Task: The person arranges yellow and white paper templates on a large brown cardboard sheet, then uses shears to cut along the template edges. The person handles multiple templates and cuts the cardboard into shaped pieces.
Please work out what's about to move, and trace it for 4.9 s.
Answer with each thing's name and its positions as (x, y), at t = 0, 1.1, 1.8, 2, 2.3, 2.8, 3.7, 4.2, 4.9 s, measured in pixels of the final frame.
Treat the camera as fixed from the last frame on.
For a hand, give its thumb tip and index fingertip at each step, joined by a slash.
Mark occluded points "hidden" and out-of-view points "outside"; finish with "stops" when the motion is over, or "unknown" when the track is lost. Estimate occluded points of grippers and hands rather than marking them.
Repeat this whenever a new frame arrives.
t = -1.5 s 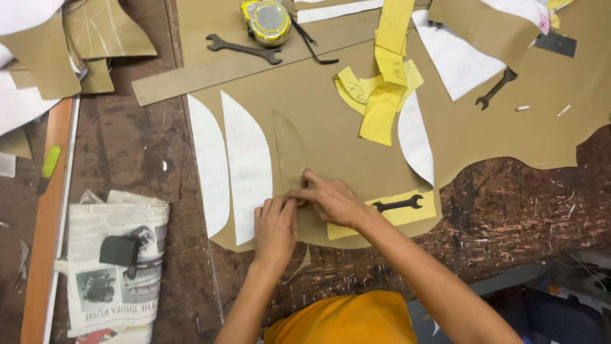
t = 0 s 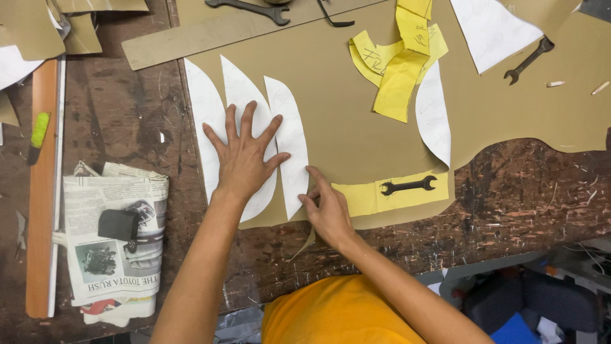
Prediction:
white curved template, wide and pointed: (244, 103) (244, 103) (244, 103) (244, 103) (244, 103) (244, 103) (244, 103) (244, 103) (243, 125)
slim white template with tan back: (289, 145) (313, 139) (313, 139) (313, 139) (313, 139) (313, 139) (313, 139) (313, 139) (259, 210)
short white crescent template: (433, 115) (433, 115) (446, 140) (386, 190) (346, 168) (325, 163) (326, 149) (323, 154) hidden
left hand: (290, 159)/(280, 121) (293, 164)/(281, 117) (292, 148)/(286, 125) (335, 166)/(340, 146) (353, 175)/(333, 125) (294, 119)/(301, 87) (321, 149)/(315, 111) (271, 168)/(229, 142) (257, 165)/(215, 138)
right hand: (302, 199)/(310, 167) (351, 175)/(345, 154) (469, 149)/(463, 137) (409, 183)/(391, 181) (372, 171)/(370, 143) (331, 192)/(348, 164) (336, 205)/(347, 177) (333, 168)/(346, 147) (278, 165)/(285, 148)

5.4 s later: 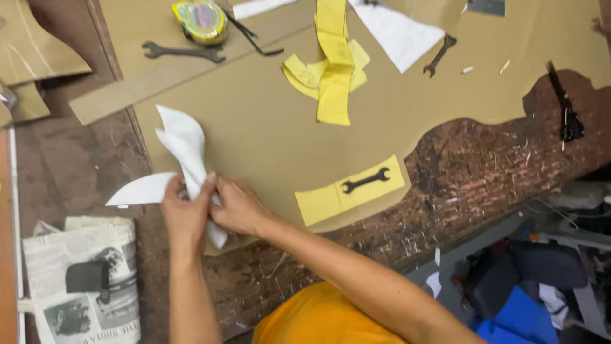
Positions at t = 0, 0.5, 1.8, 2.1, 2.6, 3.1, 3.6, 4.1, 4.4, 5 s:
white curved template, wide and pointed: (187, 148) hidden (404, 44) (404, 44) (404, 44) (404, 44) hidden hidden hidden hidden
large black shears: (565, 107) (565, 107) (565, 107) (565, 107) (543, 106) (439, 207) (424, 208) (426, 206) (425, 205) (421, 196)
right hand: (207, 202)/(209, 183) (376, 188)/(370, 181) (561, 107)/(574, 99) (540, 112)/(541, 107) (537, 129)/(536, 128) (462, 249)/(444, 233) (448, 250)/(429, 231) (444, 244)/(430, 230) (439, 241)/(428, 230) (434, 233)/(423, 222)

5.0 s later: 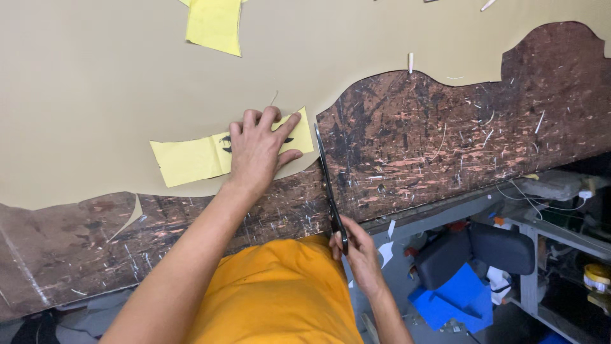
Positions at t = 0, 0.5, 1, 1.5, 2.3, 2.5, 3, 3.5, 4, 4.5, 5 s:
large black shears: (330, 191) (326, 186) (325, 175) (331, 182) (385, 160) (377, 145) (372, 142) (363, 137) (361, 133) (359, 137) (356, 145)
left hand: (299, 157)/(297, 115) (298, 158)/(297, 116) (299, 158)/(296, 114) (300, 159)/(298, 116) (327, 199)/(325, 189) (322, 178)/(316, 170) (312, 160)/(314, 158) (309, 156)/(311, 153) (309, 157)/(310, 154) stops
right hand: (336, 237)/(333, 220) (335, 226)/(333, 210) (335, 217)/(332, 200) (349, 228)/(341, 215) (436, 157)/(410, 153) (423, 134)/(400, 134) (425, 133)/(401, 132) (421, 130)/(399, 128) (423, 124)/(396, 123) (422, 122)/(395, 124) (411, 131)/(388, 130)

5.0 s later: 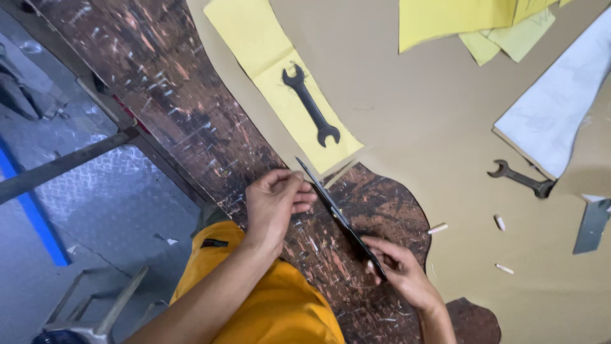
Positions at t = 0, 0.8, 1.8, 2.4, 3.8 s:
large black shears: (338, 215) (331, 199) (314, 180) (306, 168) (268, 132)
long thin tan offcut strip: hidden (299, 177) (293, 173) (292, 164) (273, 150)
left hand: (300, 173)/(304, 175) (300, 184)/(306, 184) (308, 202)/(313, 201) (313, 208)/(317, 208) (308, 219)/(313, 219)
right hand: (372, 262)/(363, 238) (361, 248)/(353, 223) (346, 231)/(337, 208) (335, 220)/(328, 195) (298, 187)/(294, 164)

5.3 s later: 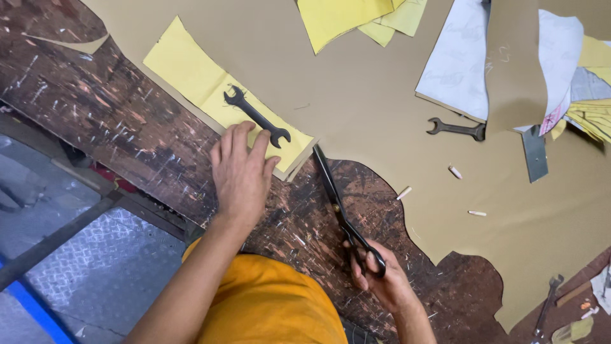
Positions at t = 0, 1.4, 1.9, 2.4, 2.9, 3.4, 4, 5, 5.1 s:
large black shears: (341, 210) (379, 159) (383, 163) (377, 162) (367, 164) (358, 167) (341, 166) (338, 155) (337, 153)
left hand: (277, 160)/(264, 133) (280, 161)/(265, 139) (282, 162)/(268, 139) (280, 163)/(266, 140) (280, 165)/(266, 140) (279, 165)/(265, 145) (278, 166)/(265, 146) (256, 145)/(214, 82) (257, 148)/(215, 81)
right hand: (369, 254)/(346, 246) (436, 183)/(414, 169) (438, 186)/(415, 172) (433, 186)/(408, 171) (419, 193)/(397, 176) (397, 199)/(384, 182) (376, 203)/(365, 186) (372, 195)/(362, 178) (369, 194)/(359, 176)

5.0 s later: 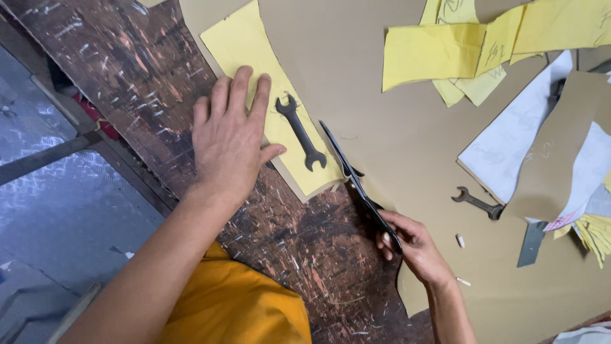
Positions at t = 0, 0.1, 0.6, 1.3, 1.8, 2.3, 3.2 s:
large black shears: (357, 184) (356, 182) (351, 180) (353, 178) (350, 170) (345, 163) (333, 153)
left hand: (284, 156)/(264, 77) (284, 159)/(264, 76) (287, 165)/(269, 81) (277, 150)/(259, 69) (279, 154)/(259, 66) (283, 153)/(267, 68) (285, 159)/(270, 77)
right hand: (381, 236)/(374, 214) (379, 234)/(372, 211) (373, 231)/(365, 210) (379, 229)/(369, 207) (374, 221)/(367, 199) (367, 215)/(360, 195) (347, 207)/(342, 187)

